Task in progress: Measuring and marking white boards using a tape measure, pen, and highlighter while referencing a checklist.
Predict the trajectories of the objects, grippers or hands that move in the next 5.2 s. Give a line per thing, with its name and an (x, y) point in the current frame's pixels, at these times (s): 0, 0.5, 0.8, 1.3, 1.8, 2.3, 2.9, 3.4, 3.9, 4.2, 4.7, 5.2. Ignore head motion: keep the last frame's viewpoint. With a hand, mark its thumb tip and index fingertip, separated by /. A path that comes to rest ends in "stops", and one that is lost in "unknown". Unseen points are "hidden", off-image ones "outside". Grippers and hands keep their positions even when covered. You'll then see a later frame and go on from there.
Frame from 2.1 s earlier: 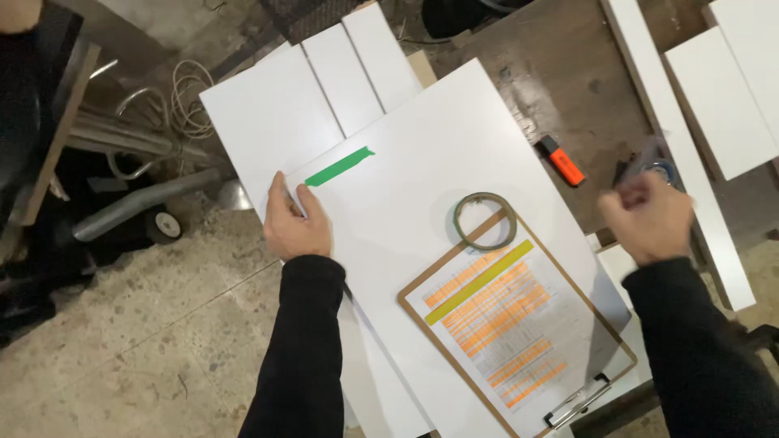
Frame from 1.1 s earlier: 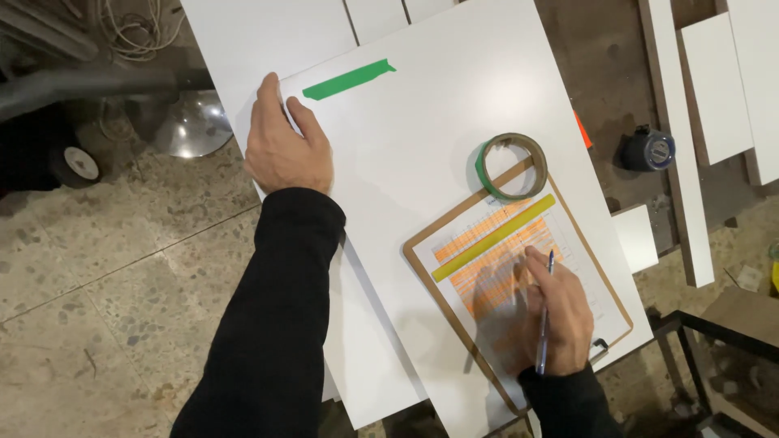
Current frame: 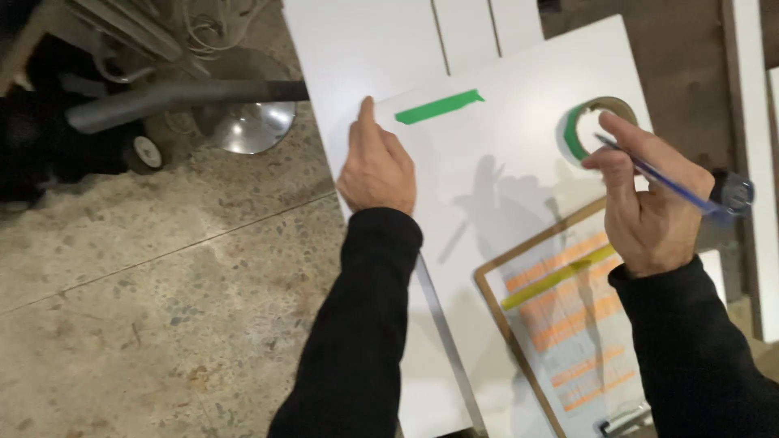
blue ballpoint pen: (663, 179) (462, 132) (461, 135) (461, 137) (464, 137) (462, 140) (463, 142) (464, 144) (467, 142) (469, 139) stops
roll of green tape: (600, 131) (585, 140) stops
right hand: (582, 145)/(597, 122) (418, 121)/(413, 116) (410, 126)/(414, 119) (412, 125)/(415, 119) (413, 125)/(416, 120) (412, 128)/(414, 122) (416, 126)/(419, 121) (415, 129)/(418, 123) (417, 127)/(421, 121) (418, 122)/(422, 122) (421, 122)/(425, 126) (419, 118)/(423, 119)

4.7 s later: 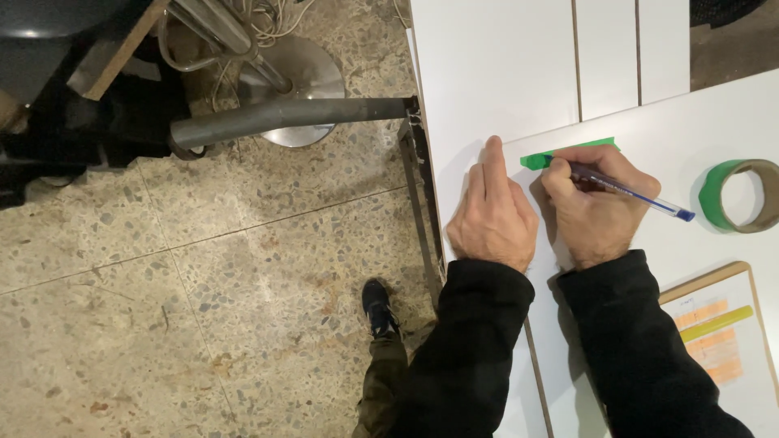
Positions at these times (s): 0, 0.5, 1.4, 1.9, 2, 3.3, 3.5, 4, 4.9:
blue ballpoint pen: (622, 187) (625, 185) (631, 183) (634, 184) (634, 183) (648, 184) (651, 185) (653, 185) (658, 187)
right hand: (558, 158)/(561, 163) (561, 155)/(564, 157) (566, 154)/(567, 162) (573, 159)/(575, 157) (572, 159)/(574, 159) (587, 153)/(587, 159) (589, 152)/(587, 156) (592, 154)/(591, 159) (596, 149)/(598, 158)

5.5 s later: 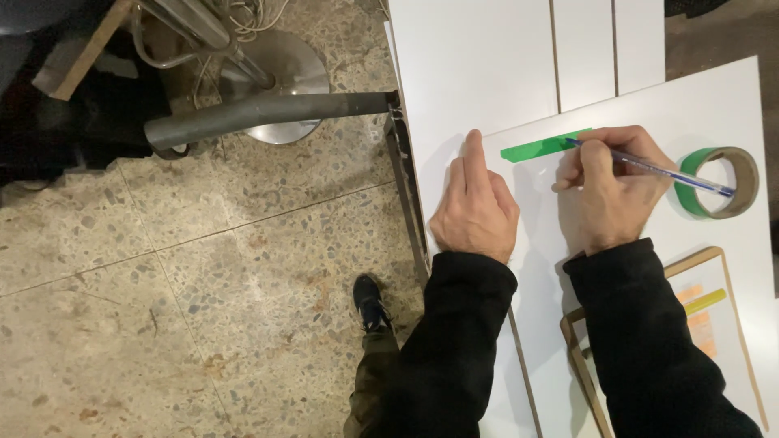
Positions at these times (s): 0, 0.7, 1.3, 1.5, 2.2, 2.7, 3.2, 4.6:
blue ballpoint pen: (650, 167) (602, 186) (607, 185) (605, 184) (620, 176) outside outside outside
roll of green tape: (717, 183) (717, 183) (717, 183) (717, 183) (717, 183) (717, 183) outside (718, 386)
left hand: (485, 171)/(470, 130) (482, 171)/(468, 129) (481, 170)/(469, 130) (482, 171)/(470, 130) (485, 167)/(473, 125) (491, 151)/(481, 111) (492, 144)/(482, 109) (508, 148)/(505, 112)
right hand: (592, 141)/(585, 144) (544, 162)/(549, 160) (545, 160)/(549, 163) (545, 158)/(550, 162) (560, 157)/(561, 157) outside/(765, 167) outside (771, 325)/(768, 319)

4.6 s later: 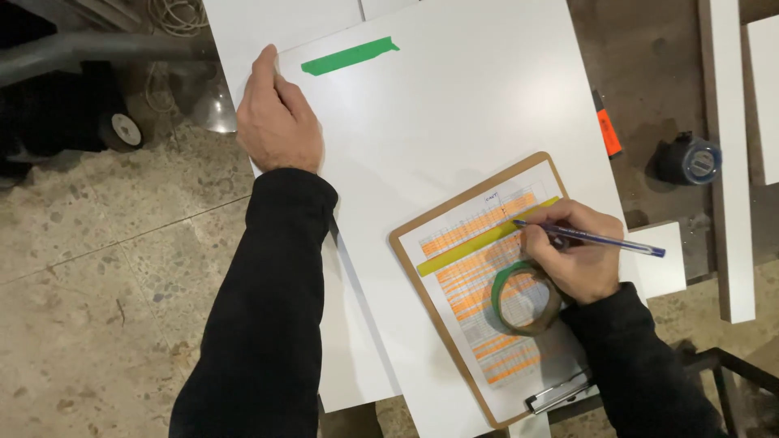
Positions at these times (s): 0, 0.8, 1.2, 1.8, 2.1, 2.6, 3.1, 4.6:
blue ballpoint pen: (590, 237) (586, 247) (586, 246) (607, 237) (668, 206) (625, 193) hidden hidden
orange highlighter: (607, 129) (607, 129) (607, 129) (607, 129) (607, 129) (607, 129) (622, 118) (675, 223)
black highlighter cap: (598, 101) (598, 101) (598, 101) (598, 101) (598, 101) (598, 101) (614, 90) (613, 329)
yellow ruler strip: (488, 237) (488, 237) (488, 237) (488, 237) (488, 237) (488, 237) (488, 237) (528, 239)
left hand: (277, 78)/(269, 47) (283, 81)/(275, 51) (284, 81)/(274, 51) (287, 81)/(279, 50) (285, 82)/(272, 48) (283, 73)/(268, 39) (274, 89)/(251, 56) (653, 338)/(558, 301)
right hand: (534, 227)/(534, 223) (525, 229)/(529, 225) (525, 230)/(529, 226) (546, 222)/(546, 221) (618, 236)/(612, 243) (631, 226)/(649, 230) (629, 148)/(648, 144) (611, 213)/(630, 215)

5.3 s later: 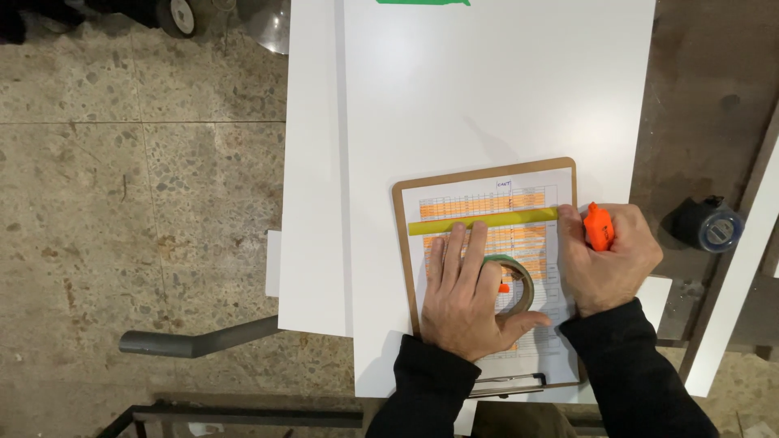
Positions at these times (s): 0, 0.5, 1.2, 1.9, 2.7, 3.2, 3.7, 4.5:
orange highlighter: (598, 227) (601, 227) (603, 226) (605, 229) (558, 219) (486, 219) (456, 220) (449, 222)
left hand: (552, 320)/(489, 276) (551, 317)/(490, 279) (552, 315)/(493, 275) (553, 315)/(493, 276) (554, 312)/(495, 279) (542, 310)/(497, 263) (533, 308)/(500, 247) (529, 305)/(498, 243)
right hand: (568, 209)/(583, 230) (573, 205)/(587, 231) (577, 208)/(588, 228) (576, 205)/(588, 229) (562, 210)/(562, 199) (490, 233)/(485, 209) (467, 229)/(463, 205) (458, 233)/(457, 207)

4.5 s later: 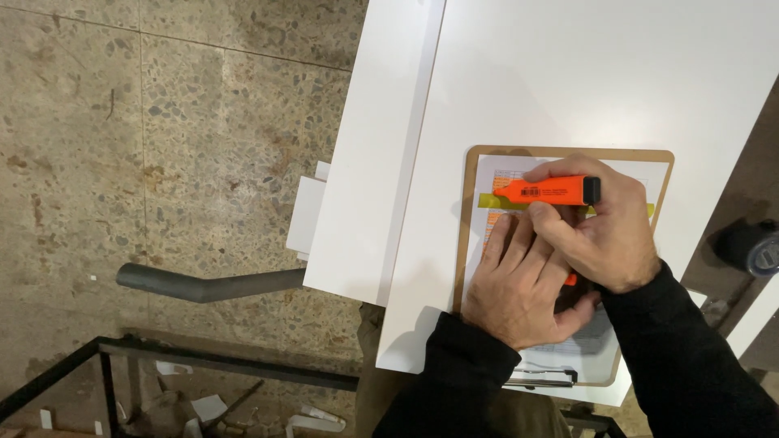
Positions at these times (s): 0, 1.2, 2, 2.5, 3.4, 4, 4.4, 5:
orange highlighter: (548, 191) (614, 189) (668, 194) (682, 197) (676, 336) (633, 321) (643, 278) (589, 241)
black highlighter cap: (571, 279) (562, 278) (558, 276) (555, 275) (554, 278) (592, 253) (614, 238) (581, 210)
left hand: (586, 296)/(574, 225) (583, 291)/(547, 269) (580, 289)/(543, 270) (577, 287)/(540, 271) (565, 268)/(551, 264) (576, 298)/(584, 296) (505, 249)/(498, 220) (469, 239)/(445, 218)
right hand: (536, 207)/(538, 178) (596, 209)/(600, 180) (648, 209)/(652, 184) (663, 211)/(664, 188) (667, 335)/(675, 312) (610, 321)/(605, 313) (645, 285)/(646, 257) (578, 246)/(590, 247)

